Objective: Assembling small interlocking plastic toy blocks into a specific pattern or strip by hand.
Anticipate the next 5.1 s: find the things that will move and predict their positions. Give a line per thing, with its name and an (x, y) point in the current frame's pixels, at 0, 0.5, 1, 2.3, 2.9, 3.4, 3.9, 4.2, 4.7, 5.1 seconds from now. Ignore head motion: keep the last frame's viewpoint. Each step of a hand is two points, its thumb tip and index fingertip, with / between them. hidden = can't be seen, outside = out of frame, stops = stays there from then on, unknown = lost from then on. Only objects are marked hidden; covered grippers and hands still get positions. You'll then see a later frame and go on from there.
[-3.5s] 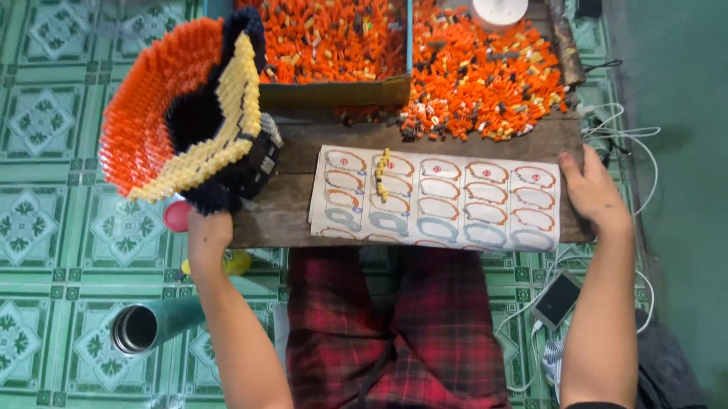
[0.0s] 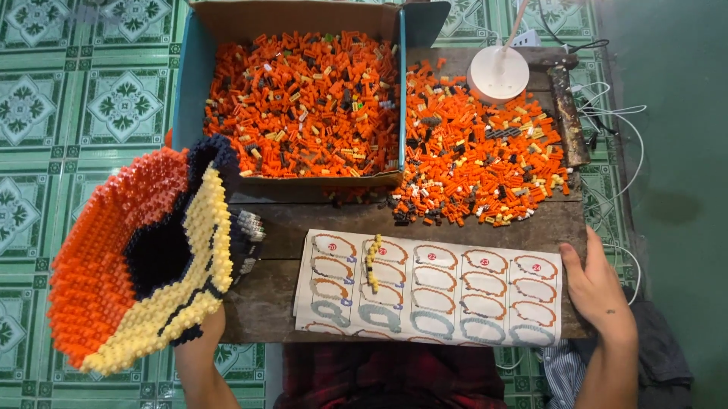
yellow and black block strip: (371, 264) (371, 264) (371, 264) (402, 300) (383, 313) (372, 296) stops
right hand: (567, 251)/(579, 228) (567, 251)/(581, 228) (599, 190)/(616, 160) (419, 339)/(416, 305) (406, 336)/(403, 320) (398, 316)/(396, 301) (399, 317)/(398, 305) (399, 320)/(399, 308) stops

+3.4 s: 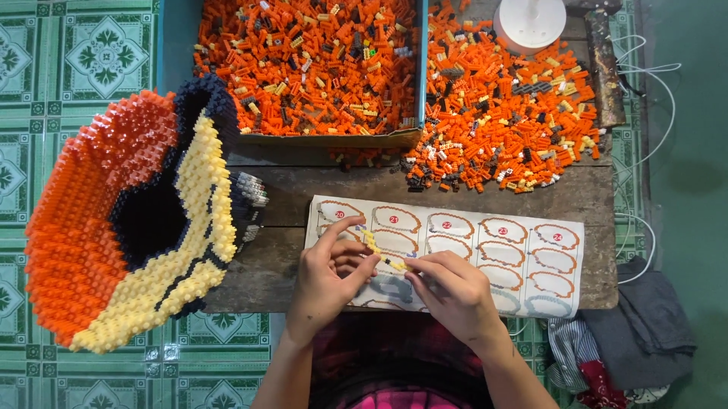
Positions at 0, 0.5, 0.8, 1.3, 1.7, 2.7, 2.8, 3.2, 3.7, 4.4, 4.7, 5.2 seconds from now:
yellow and black block strip: (383, 256) (382, 256) (380, 256) (382, 258) (381, 260) (379, 260) (378, 260) (369, 267) (364, 269) stops
small yellow block: hidden hidden hidden hidden hidden hidden hidden hidden (585, 137) (587, 136) (566, 133) (415, 214)
left hand: (376, 262)/(365, 220) (370, 260)/(366, 223) (368, 256)/(366, 226) (370, 258)/(367, 228) (367, 255)/(367, 230) (363, 249)/(365, 235) (363, 248)/(365, 235) (357, 247)/(362, 237) (358, 250)/(362, 238) (358, 248)/(363, 236) stops
right hand: (410, 276)/(408, 261) (410, 277)/(410, 264) (411, 280)/(411, 267) (413, 281)/(414, 270) (412, 282)/(413, 270) (410, 282)/(410, 270) (408, 282)/(407, 268) (418, 288)/(407, 263) (599, 144)/(600, 133) (602, 140)/(604, 129) (580, 146)/(575, 123) (428, 223)/(414, 210)

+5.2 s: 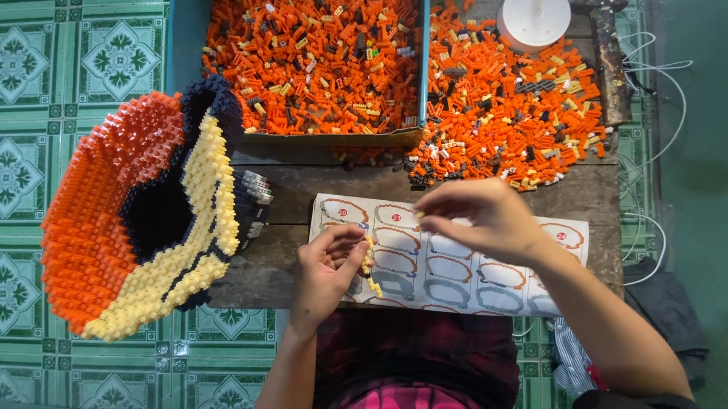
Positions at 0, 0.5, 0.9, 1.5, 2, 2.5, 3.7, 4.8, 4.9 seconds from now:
small yellow block: (419, 215) (379, 234) (378, 235) (375, 239) (375, 238) (373, 238) stops
left hand: (366, 245)/(365, 234) (370, 250)/(371, 240) (372, 252)/(372, 243) (377, 254)/(374, 245) (376, 255)/(373, 244) (375, 253)/(372, 235) stops
right hand: (431, 223)/(417, 211) (389, 240)/(379, 233) (386, 241)/(378, 234) (385, 246)/(377, 236) (384, 245)/(380, 235) (387, 246)/(379, 231) (514, 116)/(512, 107) (456, 134)/(468, 135) (459, 125)/(470, 131)

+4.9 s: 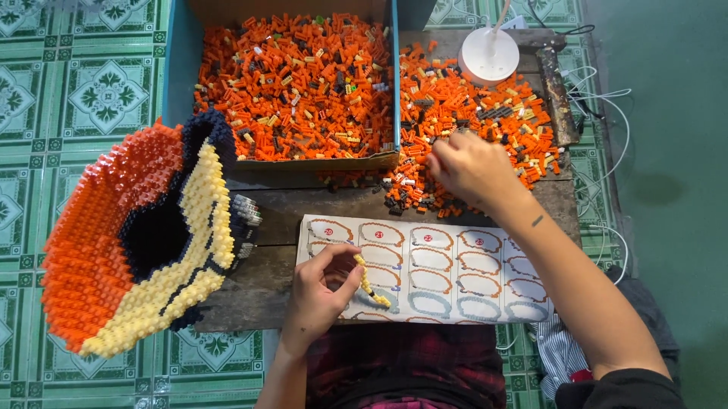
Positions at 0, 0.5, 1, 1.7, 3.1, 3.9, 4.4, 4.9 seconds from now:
right hand: (436, 151)/(446, 155) (416, 76)/(432, 77) (439, 164)/(440, 150) (501, 159)/(489, 141) (439, 231)/(460, 174) (450, 228)/(451, 178) (482, 180)/(498, 135) (447, 213)/(442, 197)

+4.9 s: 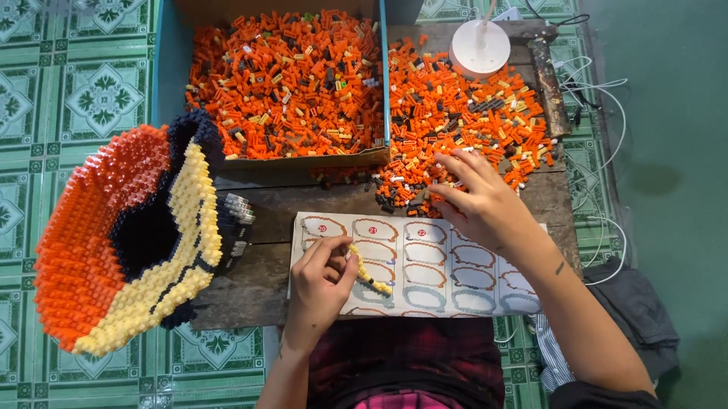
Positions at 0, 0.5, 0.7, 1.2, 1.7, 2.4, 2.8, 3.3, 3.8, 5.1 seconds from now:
yellow and black block strip: (364, 274) (364, 273) (361, 271) (361, 272) (363, 274) (347, 283) (338, 279) (363, 297) stops
small yellow block: (353, 248) (353, 246) (352, 246) (351, 247) (353, 248) (336, 261) hidden hidden hidden hidden
tiny yellow block: hidden hidden hidden hidden (505, 138) (492, 143) (416, 263) (402, 261) (391, 259) (367, 266)
left hand: (354, 259)/(352, 240) (354, 258)/(351, 239) (351, 259)/(350, 239) (352, 259)/(351, 241) (355, 261)/(353, 242) (336, 269)/(335, 257) (332, 269)/(327, 256) (363, 281)/(358, 268) (370, 286)/(362, 270) (371, 282)/(365, 271)
right hand: (436, 205)/(431, 190) (467, 167)/(496, 119) (456, 168)/(468, 125) (451, 205)/(460, 159) (514, 147)/(513, 140) (498, 152)/(500, 143) (426, 268)/(421, 261) (415, 274)/(406, 264) (404, 274)/(399, 265) (377, 265)/(374, 268)

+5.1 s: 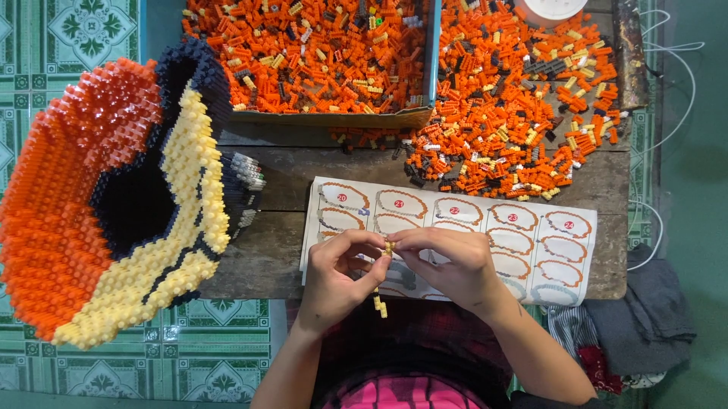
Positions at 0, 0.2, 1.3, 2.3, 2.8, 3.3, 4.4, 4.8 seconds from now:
tiny yellow block: hidden hidden hidden hidden hidden (446, 128) (440, 227) (405, 239)
right hand: (400, 244)/(398, 249) (400, 243)/(396, 249) (400, 252)/(390, 251) (393, 257)/(382, 253) (465, 204)/(457, 194) (473, 136)/(458, 128) (448, 231)/(438, 227) (416, 240)/(407, 235)

